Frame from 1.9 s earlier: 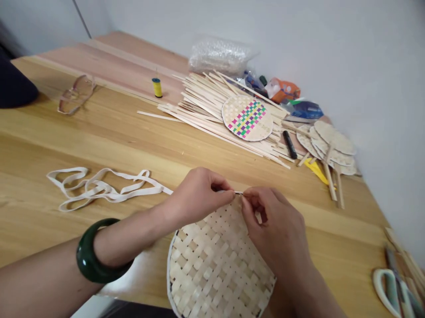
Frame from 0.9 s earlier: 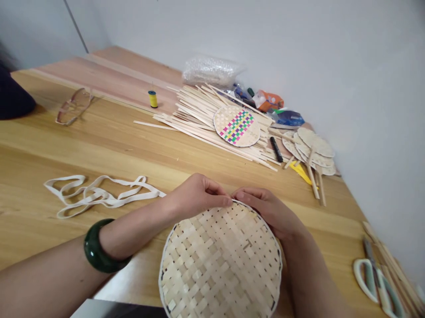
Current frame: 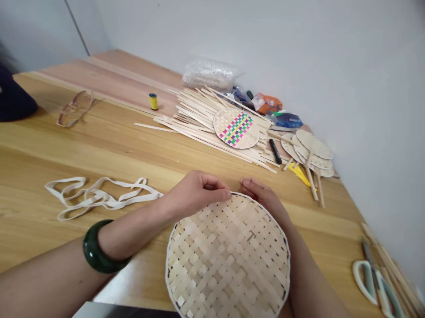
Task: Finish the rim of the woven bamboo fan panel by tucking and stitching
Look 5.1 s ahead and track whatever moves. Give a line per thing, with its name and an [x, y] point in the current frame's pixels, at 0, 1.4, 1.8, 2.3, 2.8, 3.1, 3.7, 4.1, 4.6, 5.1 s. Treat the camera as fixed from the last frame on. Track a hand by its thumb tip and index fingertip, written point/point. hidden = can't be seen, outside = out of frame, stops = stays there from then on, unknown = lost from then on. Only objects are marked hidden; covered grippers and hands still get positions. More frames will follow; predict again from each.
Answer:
round woven bamboo fan panel: [228, 261] [238, 263] stops
right hand: [241, 179]/[247, 188] [238, 202]/[235, 196] [241, 205]/[234, 195] [242, 204]/[234, 193] [244, 202]/[232, 193] [240, 205]/[232, 193] [241, 203]/[235, 196] [238, 202]/[237, 196] [239, 203]/[239, 198] [241, 209]/[235, 198]

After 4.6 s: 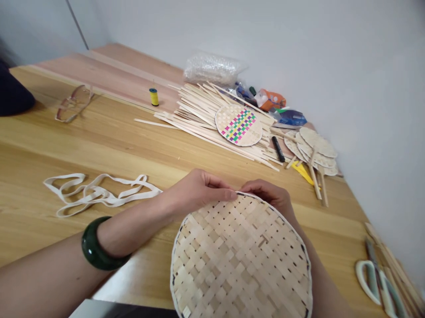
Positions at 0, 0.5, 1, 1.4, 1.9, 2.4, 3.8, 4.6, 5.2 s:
round woven bamboo fan panel: [241, 264] [241, 264] [239, 263] [241, 263] [242, 267] [243, 268] [234, 249] [229, 247] [229, 243]
thin bamboo stitching strip: hidden hidden hidden hidden hidden hidden hidden [260, 191] [251, 192]
left hand: [242, 197]/[237, 201] [243, 197]/[238, 200] [240, 200]/[237, 199] [239, 196]/[237, 200] [240, 198]/[237, 201] [242, 198]/[238, 201] [235, 186]/[231, 190] [235, 187]/[232, 194] [231, 185]/[229, 193]
right hand: [242, 201]/[241, 196] [244, 207]/[238, 197] [244, 210]/[237, 189] [243, 211]/[237, 191] [244, 203]/[237, 193] [248, 201]/[239, 194] [256, 188]/[251, 194] [249, 186]/[245, 184] [264, 199]/[261, 196]

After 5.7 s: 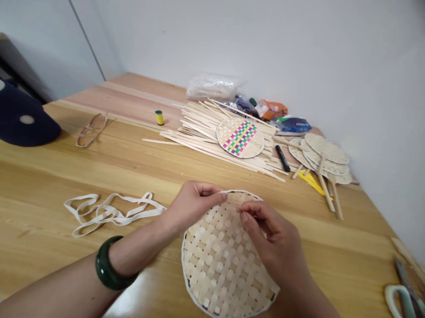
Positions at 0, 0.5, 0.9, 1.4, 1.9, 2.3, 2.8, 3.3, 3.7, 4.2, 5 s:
round woven bamboo fan panel: [231, 254] [232, 261] [230, 264] [227, 275] [231, 271] [242, 273] [251, 299] [246, 292] [247, 291] [233, 282] [234, 291]
thin bamboo stitching strip: [239, 208] [243, 206] [242, 210] [252, 221] [261, 233] [266, 196] [243, 211] [258, 200] [241, 195] hidden hidden
left hand: [229, 195]/[228, 202] [233, 201]/[232, 206] [234, 204]/[232, 211] [228, 211]/[228, 221] [232, 207]/[232, 217] [240, 211]/[237, 220] [248, 230]/[245, 235] [245, 221]/[240, 227] [243, 218]/[239, 223] [239, 214]/[234, 220] [221, 208]/[239, 207]
right hand: [245, 215]/[239, 213] [249, 208]/[241, 204] [248, 212]/[241, 216] [245, 217]/[240, 230] [245, 212]/[243, 217] [269, 197]/[265, 199] [247, 214]/[246, 220] [260, 187]/[259, 190] [241, 196]/[248, 206] [253, 199]/[248, 205] [243, 223]/[248, 224]

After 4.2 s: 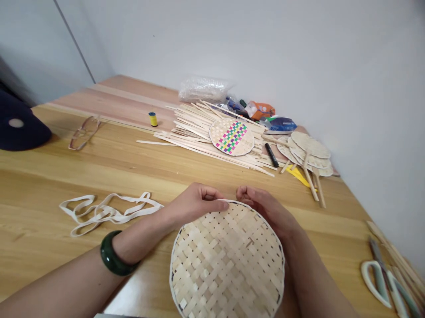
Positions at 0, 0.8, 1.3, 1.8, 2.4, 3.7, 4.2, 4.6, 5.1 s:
round woven bamboo fan panel: [228, 264] [229, 272] [232, 271] [236, 269] [234, 268] [229, 262] [237, 264] stops
left hand: [232, 204]/[227, 211] [215, 200]/[232, 198] [219, 202]/[228, 206] [218, 203]/[231, 207] [232, 205]/[222, 209] [231, 203]/[229, 208] [230, 199]/[228, 202] stops
right hand: [243, 191]/[240, 197] [235, 212]/[240, 213] [237, 211]/[242, 214] [236, 206]/[241, 211] [234, 207]/[241, 211] [236, 205]/[242, 209] [235, 195]/[232, 198] [234, 211]/[234, 206] [237, 208]/[232, 203]

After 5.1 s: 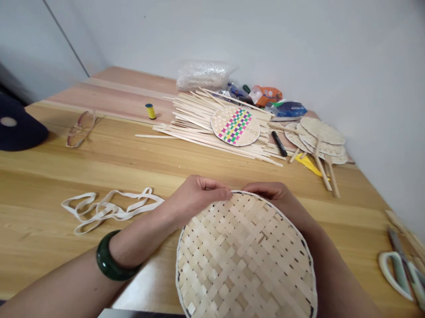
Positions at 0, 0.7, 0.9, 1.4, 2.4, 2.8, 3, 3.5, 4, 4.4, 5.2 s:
round woven bamboo fan panel: [246, 263] [249, 271] [251, 272] [249, 273] [243, 272] [231, 264] [226, 262] [230, 255] stops
thin bamboo stitching strip: hidden hidden hidden hidden hidden [233, 199] [251, 205] [241, 190] [244, 190] [258, 202] [257, 205]
left hand: [236, 194]/[235, 199] [237, 200]/[233, 206] [237, 198]/[235, 203] [238, 199]/[235, 203] [238, 202]/[234, 205] [233, 202]/[230, 209] [227, 200]/[225, 208] [227, 192]/[225, 199] [229, 192]/[227, 198] stops
right hand: [244, 202]/[238, 197] [240, 210]/[242, 207] [242, 206]/[243, 199] [240, 206]/[241, 199] [252, 192]/[245, 190] [238, 202]/[236, 205] [253, 205]/[252, 208] [251, 192]/[246, 192] [251, 193]/[244, 192] [249, 197]/[244, 195] [246, 198]/[243, 201]

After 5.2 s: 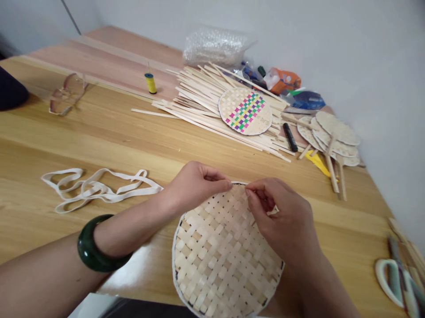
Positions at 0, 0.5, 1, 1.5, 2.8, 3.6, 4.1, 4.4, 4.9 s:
round woven bamboo fan panel: [228, 252] [227, 253] [228, 253] [226, 254] [221, 257] [246, 268] [251, 275] [245, 275] [246, 268]
long white edging ribbon: [98, 189] [98, 189] [98, 188] [98, 189] [99, 188] [87, 191] [83, 190] stops
thin bamboo stitching strip: [263, 201] [263, 202] [263, 202] [262, 203] [265, 213] [249, 187] [250, 185] [251, 183] [250, 174]
left hand: [234, 185]/[232, 192] [235, 187]/[232, 193] [235, 188]/[233, 196] [235, 190]/[233, 197] [231, 192]/[231, 200] [249, 198]/[246, 202] [256, 206]/[255, 210] [254, 205]/[256, 212] [250, 197]/[248, 202]
right hand: [251, 193]/[247, 195] [252, 193]/[248, 196] [252, 193]/[248, 198] [251, 194]/[248, 200] [250, 199]/[249, 206] [249, 192]/[248, 201] [259, 195]/[265, 208] [253, 179]/[259, 193] [255, 170]/[266, 188]

